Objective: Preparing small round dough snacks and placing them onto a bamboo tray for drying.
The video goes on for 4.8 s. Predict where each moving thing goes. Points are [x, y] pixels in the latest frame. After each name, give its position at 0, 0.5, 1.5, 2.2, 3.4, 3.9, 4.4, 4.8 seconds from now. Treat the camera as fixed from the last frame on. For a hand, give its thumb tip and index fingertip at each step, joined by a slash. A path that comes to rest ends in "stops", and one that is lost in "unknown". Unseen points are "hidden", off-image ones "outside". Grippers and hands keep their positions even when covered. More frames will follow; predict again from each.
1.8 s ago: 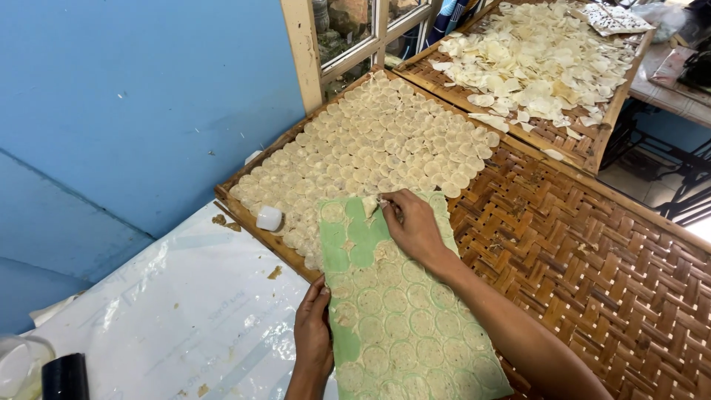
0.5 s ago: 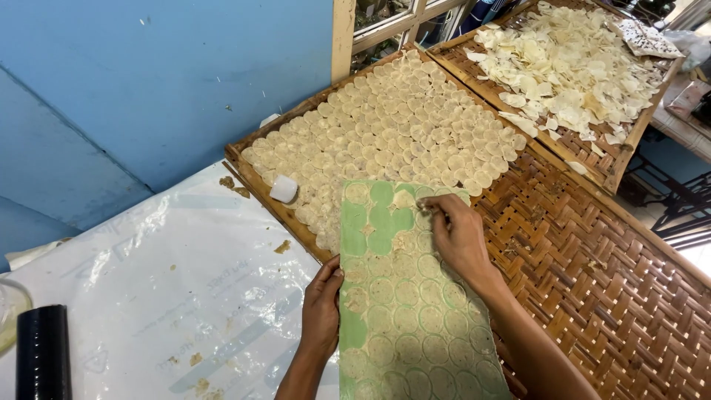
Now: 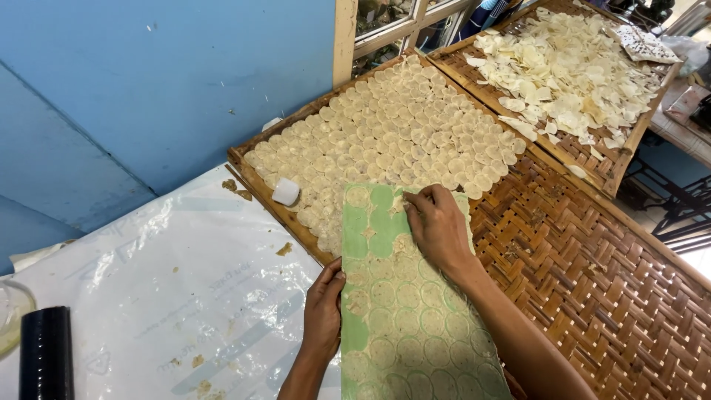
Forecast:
green plastic sheet with cut dough: [414, 298] [415, 297] [361, 313] [375, 309] [380, 314] stops
round dough disc: [399, 203] [418, 203] [458, 186] [466, 185] hidden hidden hidden hidden
round dough disc: [357, 197] [357, 194] [302, 225] [325, 214] [330, 225] [401, 239] [453, 219] [455, 192]
round dough disc: hidden hidden [381, 228] [401, 224] hidden hidden [404, 228] [406, 227]
round dough disc: hidden hidden [381, 252] [400, 247] hidden hidden [403, 251] [404, 250]
round dough disc: hidden hidden [403, 229] [424, 228] hidden hidden [425, 230] [427, 230]
round dough disc: hidden hidden [404, 254] [424, 252] hidden hidden [425, 255] [426, 254]
left hand: [342, 277]/[354, 260] [341, 277]/[351, 259] [280, 324]/[286, 303] [296, 302]/[305, 281] [305, 301]/[318, 282] stops
right hand: [407, 206]/[406, 197] [424, 207]/[427, 196] [455, 188]/[461, 178] [470, 186]/[473, 164] [333, 229]/[333, 220] [413, 242]/[413, 241] [460, 215]/[459, 215] [459, 193]/[461, 186]

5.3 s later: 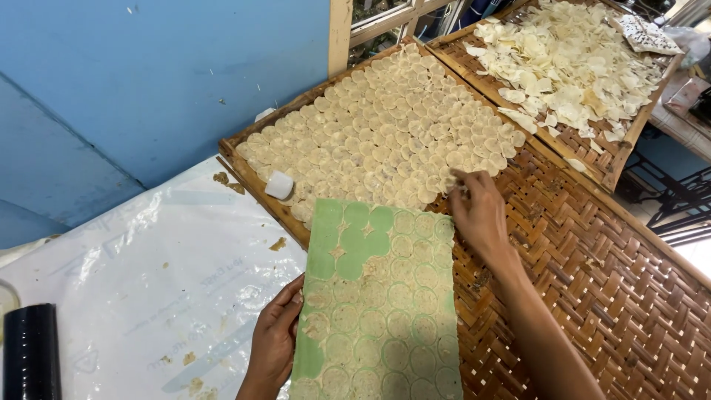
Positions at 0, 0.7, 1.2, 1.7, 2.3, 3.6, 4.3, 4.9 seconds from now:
round dough disc: [404, 222] [402, 220] [405, 221] [405, 221] [403, 221] [405, 222] [407, 223] [427, 211]
right hand: [455, 188]/[454, 170] [415, 230]/[408, 213] [411, 229]/[412, 221] [408, 229]/[408, 218] [409, 229]/[408, 216] [403, 236]/[408, 225] [411, 232]/[412, 224] [436, 206]/[434, 200]

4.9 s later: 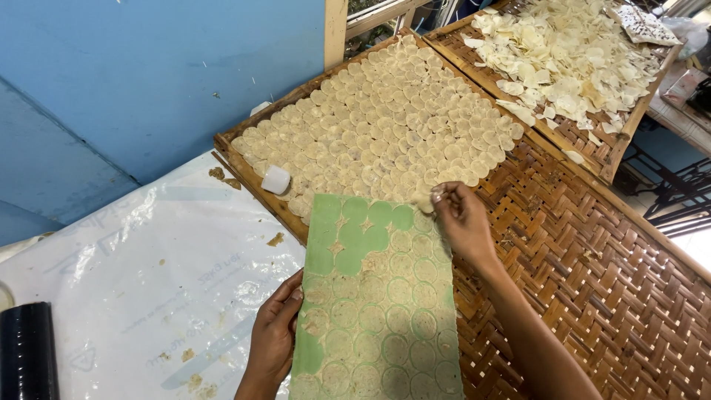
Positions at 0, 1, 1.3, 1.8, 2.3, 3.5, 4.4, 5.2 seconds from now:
round dough disc: [425, 204] [442, 190] stops
round dough disc: [401, 241] [401, 241] [402, 240] [400, 241] [399, 238] [461, 206] [462, 185] [462, 185]
right hand: [434, 199]/[432, 194] [447, 183]/[449, 178] [450, 186]/[444, 175] [454, 184]/[457, 158] [416, 241]/[406, 225] [467, 206]/[467, 204] [449, 214]/[449, 202] [428, 222]/[437, 208]

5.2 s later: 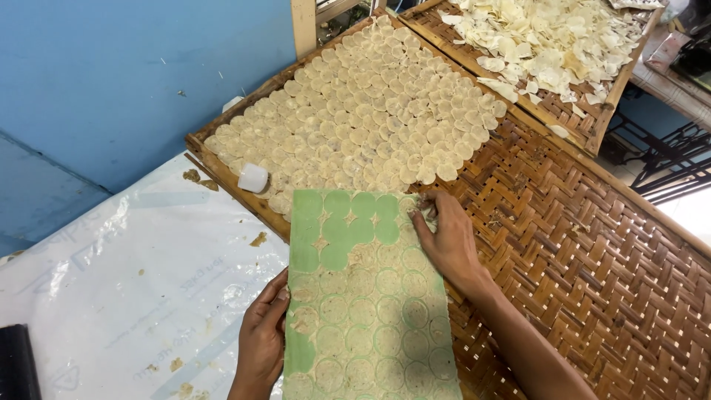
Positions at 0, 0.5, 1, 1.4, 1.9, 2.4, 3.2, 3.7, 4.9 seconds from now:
green plastic sheet with cut dough: [368, 298] [367, 297] [366, 298] [366, 299] [367, 298] [366, 299] [367, 297] [361, 287] [402, 259]
round dough disc: [411, 206] [411, 205] [411, 212] [442, 197] [439, 183] [441, 183] [441, 183] [441, 183] hidden
round dough disc: [409, 234] [409, 234] [410, 235] [410, 236] [410, 234] [409, 234] [413, 232] [468, 185] [515, 115]
round dough disc: hidden hidden hidden [387, 259] [388, 256] [388, 256] [391, 255] [389, 253] [432, 216]
round dough disc: hidden hidden hidden [387, 283] [387, 280] [387, 280] [388, 280] [381, 281] [418, 245]
left hand: [287, 296]/[296, 269] [286, 296]/[295, 269] [285, 296]/[295, 270] [285, 297]/[295, 271] [285, 296]/[295, 269] [286, 296]/[296, 270] [287, 296]/[295, 270] [281, 296]/[286, 273] [323, 259]/[330, 237]
right hand: [413, 213]/[422, 198] [418, 210]/[421, 201] [418, 209]/[418, 202] [449, 195]/[447, 187] [445, 178]/[445, 172] [421, 236]/[417, 226] [415, 238]/[415, 232] [473, 185]/[471, 175] [510, 120]/[523, 101]

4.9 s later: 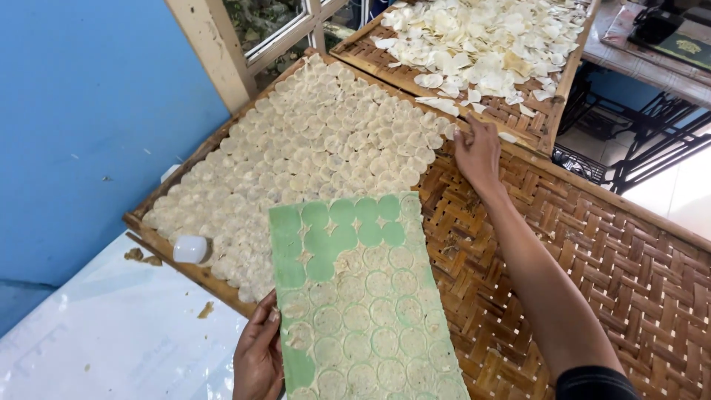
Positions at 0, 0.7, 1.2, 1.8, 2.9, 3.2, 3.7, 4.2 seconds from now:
round dough disc: [375, 258] [370, 264] [384, 258] [400, 236] [469, 138] [468, 136] stops
right hand: [458, 132]/[467, 111] [382, 269]/[378, 255] [396, 259]/[394, 249] [414, 236]/[411, 227] [474, 136]/[477, 132] [474, 134]/[480, 127] [397, 273]/[387, 265] [392, 295]/[390, 286]

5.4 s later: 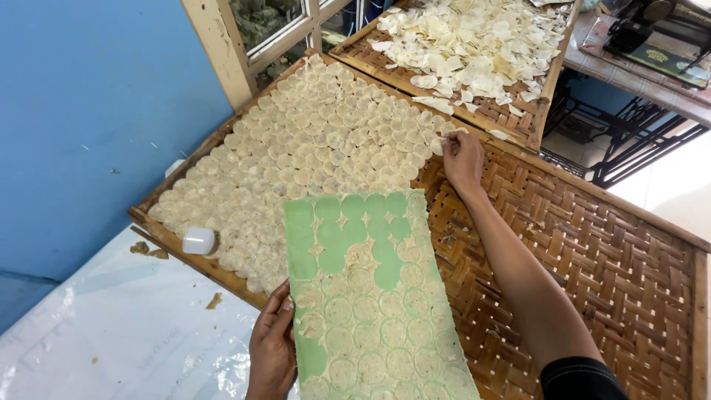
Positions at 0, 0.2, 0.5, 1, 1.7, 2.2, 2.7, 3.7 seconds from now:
right hand: [446, 143]/[449, 141] [447, 138]/[448, 137] [448, 136]/[452, 134] [430, 166]/[435, 162] [414, 246]/[415, 237] [404, 236]/[398, 223] [422, 256]/[411, 240] [412, 258]/[415, 246]

